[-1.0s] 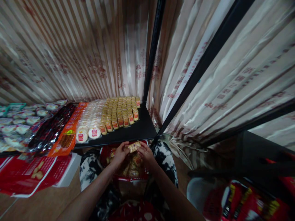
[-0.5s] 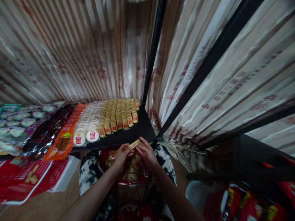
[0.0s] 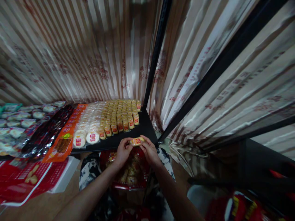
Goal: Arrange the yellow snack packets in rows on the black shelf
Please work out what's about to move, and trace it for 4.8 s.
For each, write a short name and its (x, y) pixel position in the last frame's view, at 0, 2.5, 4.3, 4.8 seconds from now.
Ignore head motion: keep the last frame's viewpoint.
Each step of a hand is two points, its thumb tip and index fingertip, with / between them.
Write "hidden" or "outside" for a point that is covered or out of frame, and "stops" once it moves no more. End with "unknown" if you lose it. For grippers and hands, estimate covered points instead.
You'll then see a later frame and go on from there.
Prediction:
yellow snack packet with red label: (136, 141) (141, 107) (140, 109) (140, 109)
left hand: (132, 144)/(133, 140) (140, 106)/(141, 108) unknown
right hand: (141, 141)/(141, 136) (142, 111)/(143, 107) unknown

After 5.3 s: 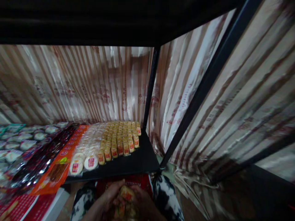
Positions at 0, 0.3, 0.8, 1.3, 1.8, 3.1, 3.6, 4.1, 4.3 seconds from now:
yellow snack packet with red label: (127, 194) (133, 173) (136, 162) (141, 147) (142, 133) (139, 131) (139, 130) hidden hidden
left hand: (126, 176)/(127, 190) (132, 166)/(130, 173) (134, 157)/(132, 157) (141, 144)/(143, 140) (138, 132)/(142, 132) (140, 131)/(141, 133) (140, 131)/(140, 133) (140, 132)/(140, 134) (140, 135)/(141, 135)
right hand: (130, 197)/(127, 190) (135, 177)/(135, 170) (139, 162)/(139, 160) (144, 147)/(143, 142) (143, 135)/(144, 131) unknown

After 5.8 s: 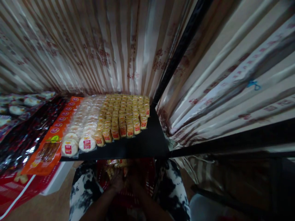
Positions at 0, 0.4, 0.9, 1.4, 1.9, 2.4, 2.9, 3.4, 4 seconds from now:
yellow snack packet with red label: hidden hidden (130, 181) (140, 165) (156, 125) (150, 113) (149, 115) stops

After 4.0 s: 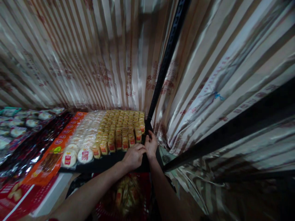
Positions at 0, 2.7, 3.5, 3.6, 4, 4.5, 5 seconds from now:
yellow snack packet with red label: hidden hidden (127, 186) (129, 183) (132, 177) (139, 153) (150, 133)
right hand: (148, 136)/(148, 131) (114, 189)/(114, 187) (130, 190)/(131, 181) (132, 187)/(132, 180) (135, 179)/(135, 173) (143, 160)/(147, 151) (150, 137)/(152, 131)

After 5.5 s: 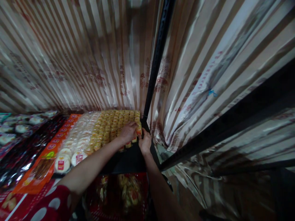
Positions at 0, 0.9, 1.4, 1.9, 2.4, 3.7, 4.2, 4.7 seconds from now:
left hand: (136, 131)/(141, 129) (136, 148)/(139, 137) (137, 151)/(141, 138) (131, 173)/(138, 158) (131, 196)/(140, 182) unknown

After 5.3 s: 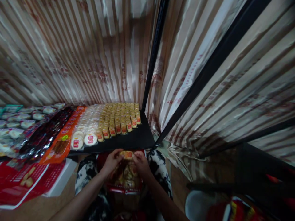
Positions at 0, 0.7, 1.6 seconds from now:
yellow snack packet with red label: (127, 155) (134, 138) (144, 103)
left hand: (125, 155)/(124, 152) (132, 137)/(133, 131) (143, 104)/(146, 101)
right hand: (132, 155)/(134, 156) (138, 140)/(139, 137) (141, 117)/(143, 114)

